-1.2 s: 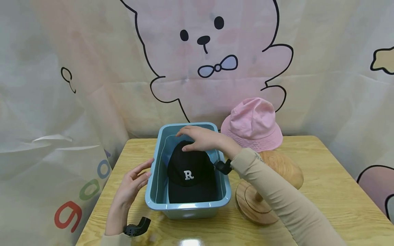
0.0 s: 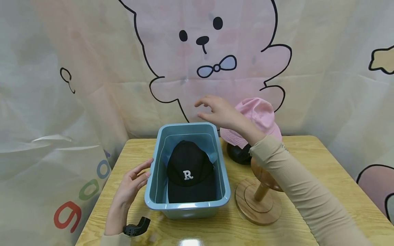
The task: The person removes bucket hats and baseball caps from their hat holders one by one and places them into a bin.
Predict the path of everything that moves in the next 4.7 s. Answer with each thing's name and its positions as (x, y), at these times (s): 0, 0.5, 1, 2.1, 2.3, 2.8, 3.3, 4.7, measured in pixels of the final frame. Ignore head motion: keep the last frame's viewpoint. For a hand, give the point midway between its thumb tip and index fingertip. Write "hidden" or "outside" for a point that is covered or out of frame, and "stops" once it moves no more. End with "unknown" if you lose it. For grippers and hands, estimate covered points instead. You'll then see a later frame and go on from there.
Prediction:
pink bucket hat: (257, 120) (257, 120) (257, 120) (249, 126) (249, 126) (249, 126) (248, 126) (247, 122)
right hand: (199, 111) (210, 105) (226, 100) (253, 101) (254, 102) (253, 103) (256, 104) (263, 90)

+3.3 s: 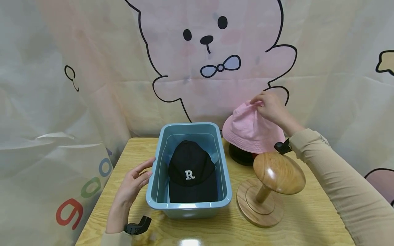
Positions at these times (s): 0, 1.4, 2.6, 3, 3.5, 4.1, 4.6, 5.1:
pink bucket hat: (253, 126) (252, 123) (242, 117) (231, 124) (218, 134) (208, 145) (192, 155) (182, 161)
right hand: (260, 105) (268, 91) (260, 78) (246, 84) (230, 93) (214, 104) (200, 112) (186, 121)

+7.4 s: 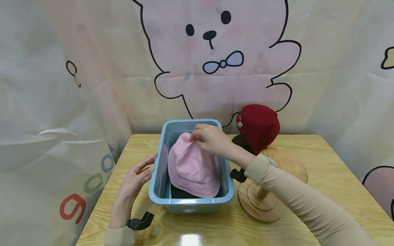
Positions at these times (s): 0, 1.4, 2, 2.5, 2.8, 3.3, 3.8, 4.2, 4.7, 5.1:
right hand: (196, 140) (193, 157) (200, 158) (206, 143) (211, 131) (229, 106) (245, 96) (257, 95) (264, 99) (269, 105)

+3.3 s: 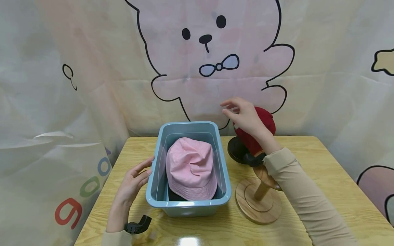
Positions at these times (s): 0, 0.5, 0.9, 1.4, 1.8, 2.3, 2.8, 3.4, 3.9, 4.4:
dark red baseball cap: (254, 133) (254, 133) (254, 133) (254, 133) (254, 133) (254, 133) (254, 130) (255, 130) (253, 129) (253, 123)
right hand: (225, 108) (241, 98) (252, 97) (259, 101) (264, 106) (268, 111) (268, 114) (269, 114) (266, 109) (270, 101)

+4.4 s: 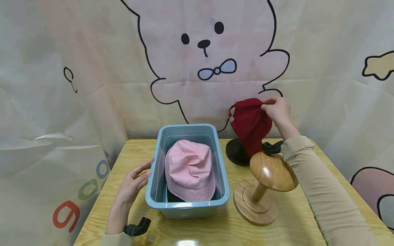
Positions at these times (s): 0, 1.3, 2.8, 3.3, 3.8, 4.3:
dark red baseball cap: (251, 124) (263, 120) (247, 117) (231, 122) (214, 127) (206, 135)
right hand: (267, 104) (282, 98) (258, 83) (240, 84) (223, 90) (210, 96)

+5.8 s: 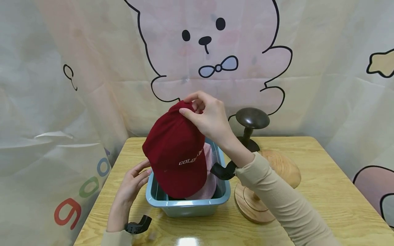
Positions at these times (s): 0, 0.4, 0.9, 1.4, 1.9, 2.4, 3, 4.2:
dark red baseball cap: (177, 150) (188, 156) (189, 161) (188, 163) (187, 164) (187, 165) (187, 166) hidden
right hand: (186, 106) (191, 116) (192, 125) (192, 133) (183, 149) (181, 152) (179, 156) unknown

